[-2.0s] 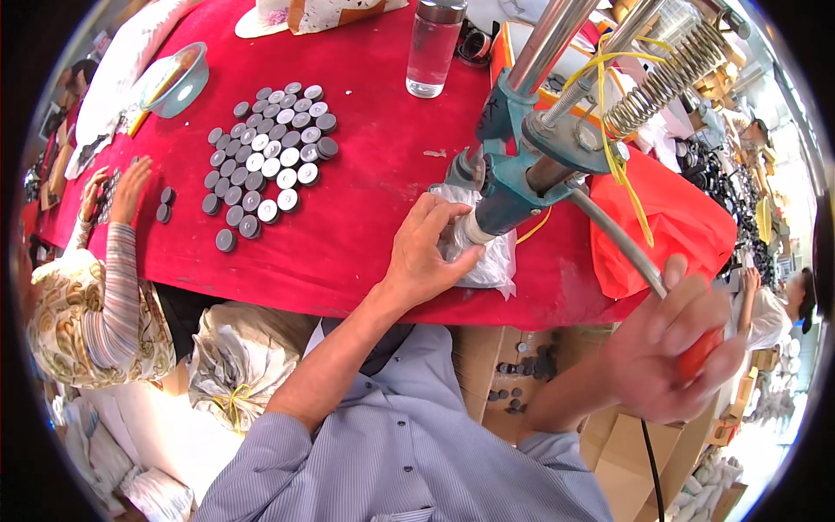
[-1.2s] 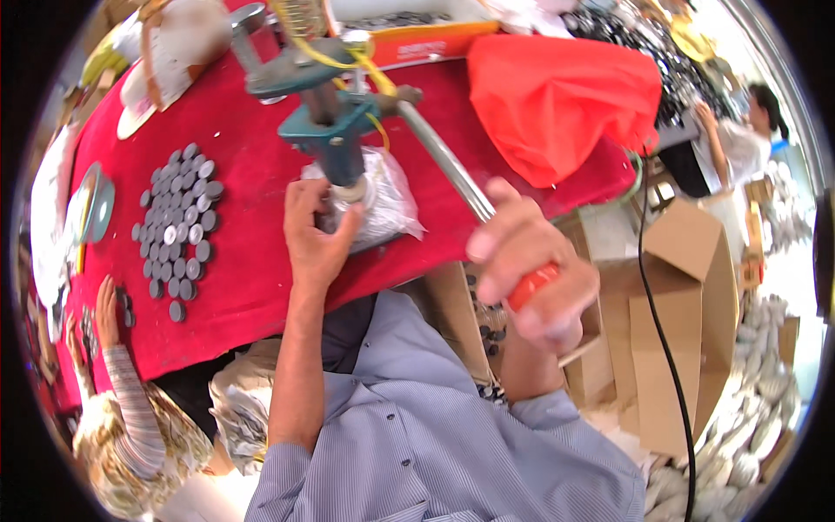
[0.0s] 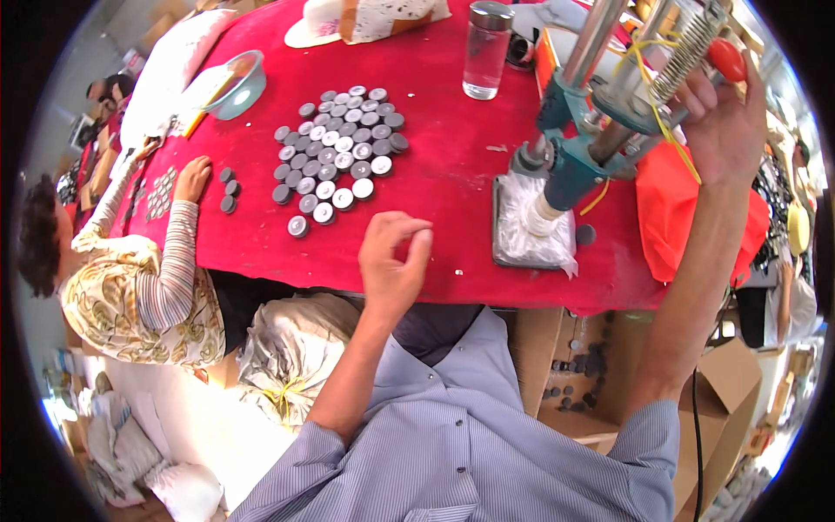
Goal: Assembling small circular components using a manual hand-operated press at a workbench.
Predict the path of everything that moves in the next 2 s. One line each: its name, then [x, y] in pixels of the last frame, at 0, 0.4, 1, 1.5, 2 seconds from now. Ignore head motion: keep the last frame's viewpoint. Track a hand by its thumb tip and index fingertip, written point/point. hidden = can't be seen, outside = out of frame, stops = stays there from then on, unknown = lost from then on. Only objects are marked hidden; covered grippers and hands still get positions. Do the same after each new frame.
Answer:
press lever with red knob: [725, 60] [711, 45] [719, 53] stops
gray round component: [586, 235] [586, 235] [587, 234] [602, 223] [604, 226]
gray round component: [342, 198] [342, 198] [342, 198] [364, 190] [508, 198]
left hand: [422, 233]/[424, 225] outside/[182, 488] [329, 225]/[321, 215] [370, 203]/[362, 188] [510, 213]/[501, 177]
right hand: [744, 65]/[701, 51] [729, 42]/[681, 36] [588, 245]/[591, 225] [611, 225]/[619, 215] [689, 149]/[689, 135]

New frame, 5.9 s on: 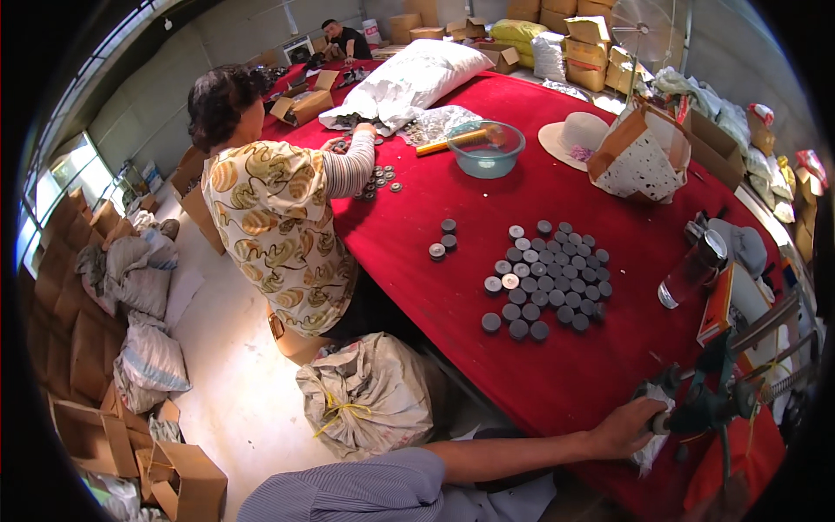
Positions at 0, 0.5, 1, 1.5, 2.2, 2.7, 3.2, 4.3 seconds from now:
gray round component: hidden hidden [667, 436] hidden hidden hidden [699, 454] [699, 454]
gray round component: [549, 332] [549, 332] [549, 332] [546, 328] [547, 341] [637, 414] [650, 434] hidden
gray round component: [491, 322] [491, 322] [491, 322] [491, 322] [491, 322] [491, 322] [491, 322] [633, 413]
left hand: [648, 434]/[664, 404] [640, 439]/[659, 408] [638, 428]/[657, 398] [531, 340]/[540, 323] [537, 337]/[545, 323] [618, 413]/[630, 385] [640, 431]/[660, 398] [622, 422]/[634, 395]

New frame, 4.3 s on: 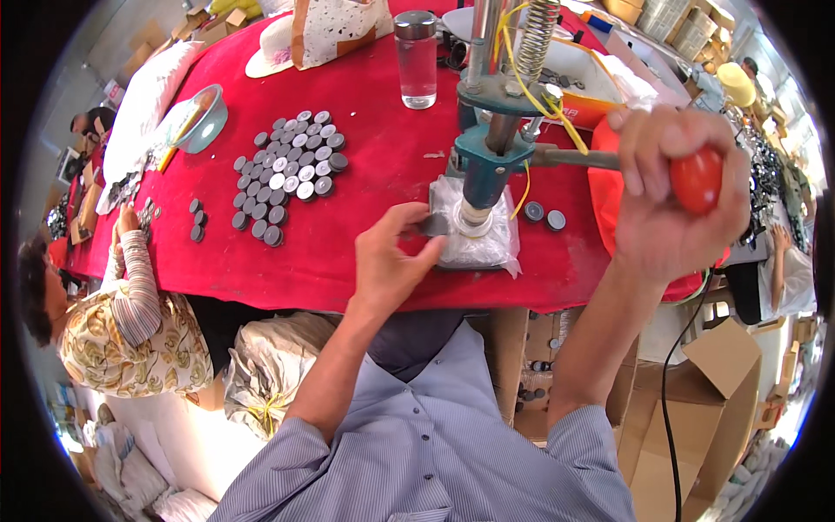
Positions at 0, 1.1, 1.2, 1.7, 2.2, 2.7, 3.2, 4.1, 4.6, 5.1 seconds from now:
press lever with red knob: [695, 179] [609, 350] [611, 347] [699, 154] [628, 332] [619, 340] [690, 210] [696, 160] [699, 212] [611, 347]
gray round component: [273, 235] [274, 236] [276, 241] [437, 221] hidden hidden hidden hidden hidden hidden
gray round component: [277, 215] [277, 215] [277, 215] [277, 215] [277, 215] [278, 215] [331, 211] [449, 216] hidden hidden
left hand: [439, 239]/[424, 207] [282, 244]/[266, 225] [286, 244]/[273, 226] [447, 228]/[427, 191] [445, 232]/[428, 188] [292, 228]/[276, 214] [338, 214]/[327, 200] [460, 230]/[442, 192] [466, 234]/[450, 187] [330, 200]/[314, 183]
right hand: [750, 169]/[675, 140] [631, 360]/[592, 344] [640, 361]/[595, 339] [758, 150]/[675, 112] [664, 344]/[609, 315] [647, 348]/[603, 326] [738, 202]/[672, 173] [748, 147]/[666, 117] [748, 210]/[674, 194] [639, 357]/[592, 338]

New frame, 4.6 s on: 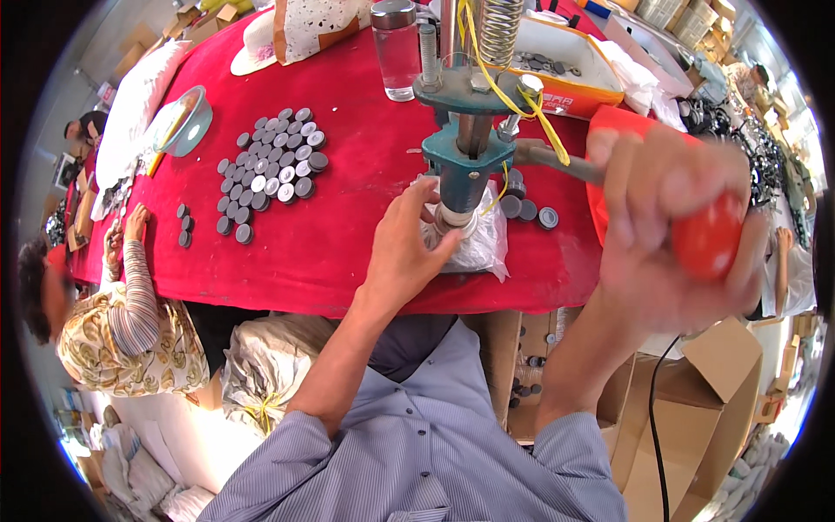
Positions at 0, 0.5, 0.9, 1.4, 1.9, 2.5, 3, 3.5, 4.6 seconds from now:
press lever with red knob: [707, 235] [597, 370] [671, 293] [647, 15] [621, 361] [591, 373] [644, 330] [687, 278] [678, 59]
gray round component: [286, 193] [290, 199] [293, 202] [439, 224] hidden hidden hidden hidden hidden
gray round component: [303, 188] [303, 188] [303, 188] [303, 188] [303, 188] [319, 195] [428, 221] hidden hidden
left hand: [452, 235]/[433, 185] [315, 200]/[299, 183] [301, 209]/[289, 192] [450, 235]/[440, 197] [405, 217]/[392, 186] [331, 193]/[321, 180] [440, 233]/[420, 202] [462, 235]/[434, 189] [302, 183]/[290, 178]
right hand: [765, 235]/[677, 212] [628, 383]/[578, 357] [721, 303]/[646, 267] outside [659, 371]/[601, 354] [617, 385]/[576, 365] [693, 350]/[626, 310] [737, 282]/[666, 255] [733, 44]/[642, 14]

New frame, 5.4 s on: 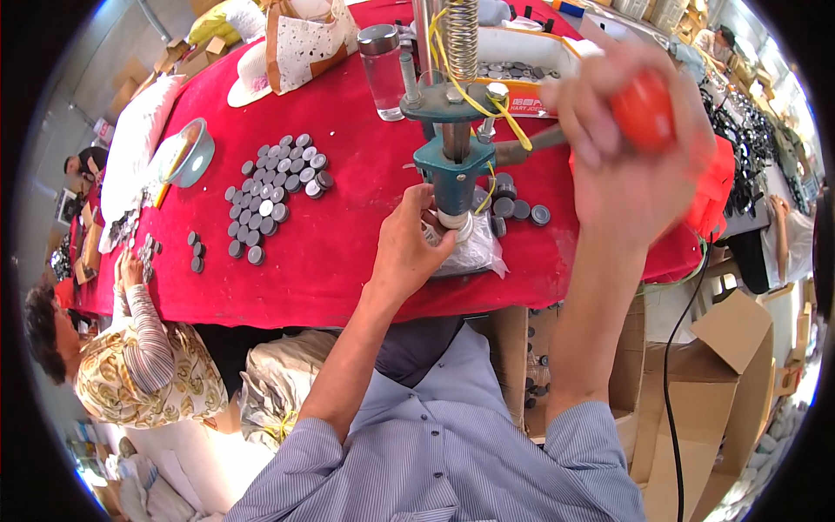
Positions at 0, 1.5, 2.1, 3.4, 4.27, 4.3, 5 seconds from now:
press lever with red knob: [643, 111] [550, 19] [624, 299] outside [592, 339] [594, 340] [586, 1]
gray round component: [314, 188] [432, 220] hidden hidden hidden hidden hidden
gray round component: [318, 162] [318, 162] [318, 162] [440, 223] hidden hidden hidden
gray round component: hidden hidden hidden [333, 159] [333, 159] [333, 159] [420, 221]
left hand: [452, 232]/[434, 195] [446, 233]/[426, 200] [346, 190]/[340, 164] [440, 239]/[437, 187] [383, 197]/[373, 163] [364, 183]/[358, 156] [430, 235]/[406, 193]
right hand: [685, 83]/[608, 73] outside [654, 320]/[603, 302] outside [629, 355]/[580, 338] [625, 357]/[580, 342] outside

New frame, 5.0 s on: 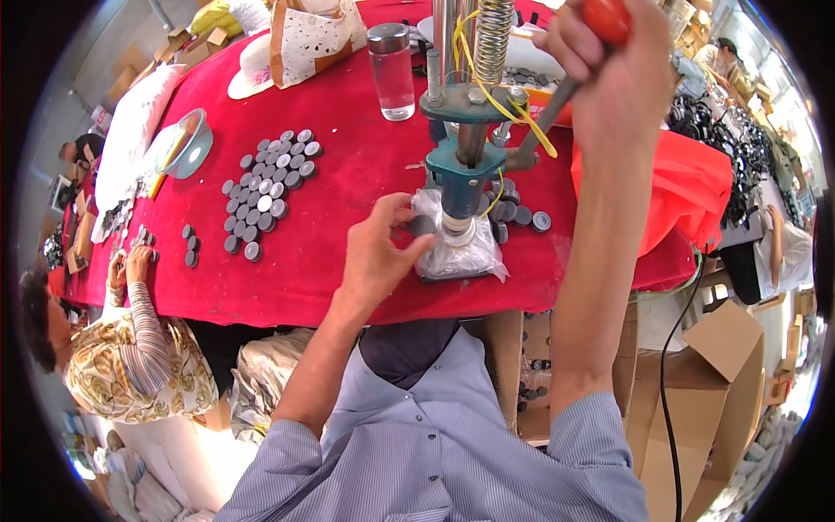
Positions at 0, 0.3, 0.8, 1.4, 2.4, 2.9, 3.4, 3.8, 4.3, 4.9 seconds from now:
press lever with red knob: [605, 18] [587, 9] [594, 350] [666, 154] [597, 346] [632, 303] [571, 3] [569, 13] [643, 103] [599, 342]
gray round component: [252, 251] [252, 251] [253, 253] [337, 241] hidden hidden hidden hidden hidden hidden
gray round component: hidden hidden hidden hidden [293, 179] [298, 185] [302, 191] [432, 227] [442, 227] hidden
left hand: [430, 239]/[407, 196] [456, 236]/[438, 191] [262, 252]/[249, 236] [346, 248]/[327, 225] [356, 198]/[343, 177] [301, 182]/[292, 168] [315, 190]/[305, 183] [436, 236]/[420, 206] [452, 240]/[434, 193] [282, 226]/[272, 206]
right hand: outside outside [616, 369]/[576, 345] [709, 129]/[641, 111] [624, 361]/[586, 335] [675, 314]/[615, 284] outside outside [685, 81]/[610, 67] [634, 351]/[582, 328]

